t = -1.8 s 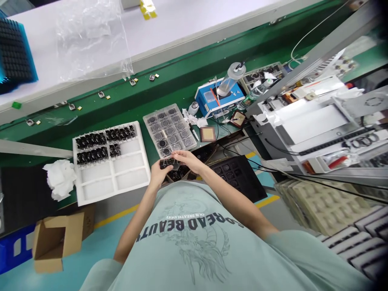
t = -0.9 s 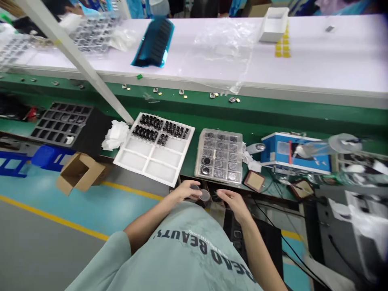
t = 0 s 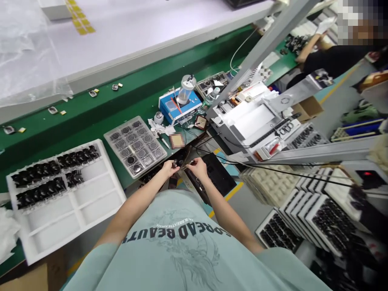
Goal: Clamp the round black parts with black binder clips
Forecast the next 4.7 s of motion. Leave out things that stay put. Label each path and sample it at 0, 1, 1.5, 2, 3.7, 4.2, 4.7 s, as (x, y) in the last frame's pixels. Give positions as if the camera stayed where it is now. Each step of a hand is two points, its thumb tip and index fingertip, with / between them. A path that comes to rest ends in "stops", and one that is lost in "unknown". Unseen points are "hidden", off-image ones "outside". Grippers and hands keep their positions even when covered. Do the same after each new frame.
bunch of round black parts with binder clips: (176, 164) (127, 198) (120, 191) hidden hidden hidden hidden
bunch of round black parts with binder clips: (75, 178) (75, 178) (75, 178) (75, 178) (126, 158) (136, 156) (137, 162)
round black part: (193, 163) (127, 163) (132, 161) stops
left hand: (174, 162)/(175, 161) (130, 194)/(128, 190) (120, 190)/(118, 186) (120, 188)/(119, 185) unknown
right hand: (187, 166)/(193, 162) (125, 159)/(124, 158) (127, 163)/(126, 162) (122, 154)/(124, 154) (130, 156)/(128, 167) (140, 166)/(144, 163) (141, 181)/(146, 173)

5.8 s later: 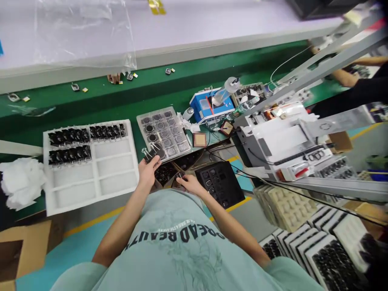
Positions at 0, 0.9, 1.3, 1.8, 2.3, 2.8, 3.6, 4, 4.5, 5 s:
bunch of round black parts with binder clips: (153, 153) (184, 176) (179, 179) (191, 171) (200, 158) (186, 165) (130, 180) (133, 172) hidden hidden
round black part: hidden hidden hidden hidden (214, 162) (200, 156) (146, 134) stops
left hand: (159, 156)/(155, 156) (185, 185)/(184, 170) (179, 188)/(178, 174) (185, 171)/(186, 170) (195, 155)/(195, 155) (183, 159)/(184, 161) (139, 174)/(139, 172) (140, 168)/(140, 166) (158, 171)/(154, 164) (134, 182)/(134, 182)
right hand: (175, 177)/(178, 184) (187, 168)/(183, 164) (184, 167)/(181, 167) (187, 174)/(187, 162) (214, 160)/(214, 158) (200, 151)/(196, 152) (146, 129)/(144, 128) (147, 126)/(143, 125) (164, 154)/(163, 154) (170, 157)/(169, 157)

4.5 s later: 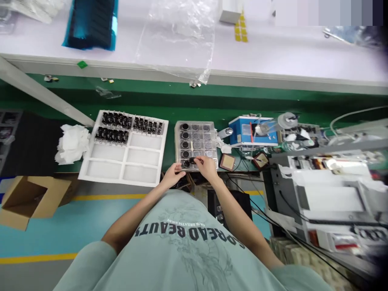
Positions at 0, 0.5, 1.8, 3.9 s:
bunch of round black parts with binder clips: (121, 137) (121, 137) (122, 132) (176, 156)
left hand: (184, 174)/(182, 166) (159, 176)/(158, 176) (124, 135)/(122, 136) (182, 160)/(177, 158)
right hand: (194, 160)/(192, 160) (197, 166)/(196, 165) (193, 177)/(193, 173) unknown

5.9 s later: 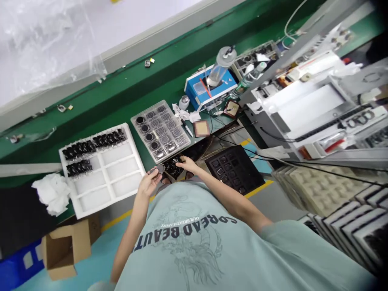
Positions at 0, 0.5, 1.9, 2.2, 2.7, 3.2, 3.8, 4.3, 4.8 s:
bunch of round black parts with binder clips: (156, 171) (193, 153) (149, 176) (147, 176) (147, 178) (148, 179) (148, 181) (148, 180) (149, 184)
round black part: hidden (207, 149) (169, 140) (170, 140) (165, 144) (164, 145) (167, 140) (163, 144) (165, 145)
left hand: (158, 170)/(156, 168) (193, 150)/(195, 150) (147, 169)/(149, 169) (146, 170)/(148, 169) (145, 171)/(147, 170) (145, 173)/(147, 172) (146, 174)/(148, 174) (146, 174)/(148, 173) (148, 178)/(149, 177)
right hand: (173, 166)/(176, 158) (204, 154)/(206, 153) (167, 144)/(168, 137) (167, 144)/(166, 137) (167, 145)/(169, 140) (163, 147)/(165, 142) (167, 140)/(164, 136) (163, 145)/(161, 142) (166, 144)/(165, 143)

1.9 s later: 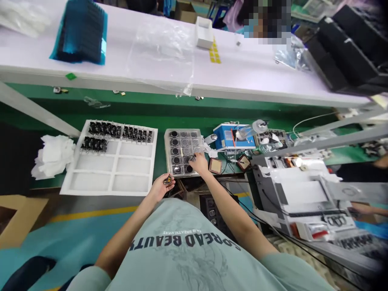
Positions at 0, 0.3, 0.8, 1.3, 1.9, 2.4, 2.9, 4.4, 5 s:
bunch of round black parts with binder clips: (168, 181) (166, 181) (165, 182) (165, 184) (165, 186) (165, 185) (164, 189) (163, 190) hidden
round black part: (193, 158) (194, 159) (186, 161) (185, 160) (191, 158) (186, 160) (187, 162) (183, 164) (185, 165)
left hand: (169, 174)/(171, 175) (168, 175)/(170, 175) (166, 175)/(168, 175) (165, 177)/(167, 177) (166, 179)/(168, 179) (167, 178)/(169, 179) (166, 182)/(167, 183) (167, 185)/(167, 183) (177, 186)/(175, 180)
right hand: (190, 161)/(193, 156) (191, 162)/(192, 155) (189, 162)/(192, 159) (185, 162)/(188, 159) (192, 158)/(191, 153) (187, 161)/(185, 157) (190, 161)/(188, 160) (188, 166)/(185, 165) (185, 167)/(184, 168)

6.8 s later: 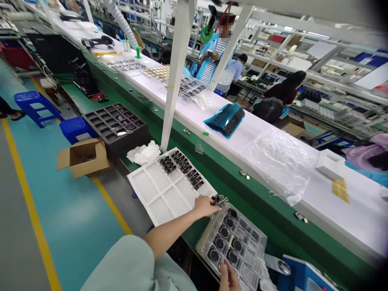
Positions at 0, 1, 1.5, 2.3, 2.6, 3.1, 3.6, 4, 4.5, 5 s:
bunch of round black parts with binder clips: (218, 200) (240, 262) (241, 255) (229, 252) outside outside outside outside outside outside
left hand: (219, 210)/(216, 211) (240, 266)/(232, 247) (244, 260)/(235, 246) (230, 258)/(222, 243) outside/(230, 286) outside/(223, 290) outside outside/(211, 284) (230, 289)/(228, 280) outside
right hand: (224, 261)/(220, 257) (245, 272)/(230, 267) outside/(229, 281) (222, 280)/(229, 278) outside/(234, 286) outside unknown

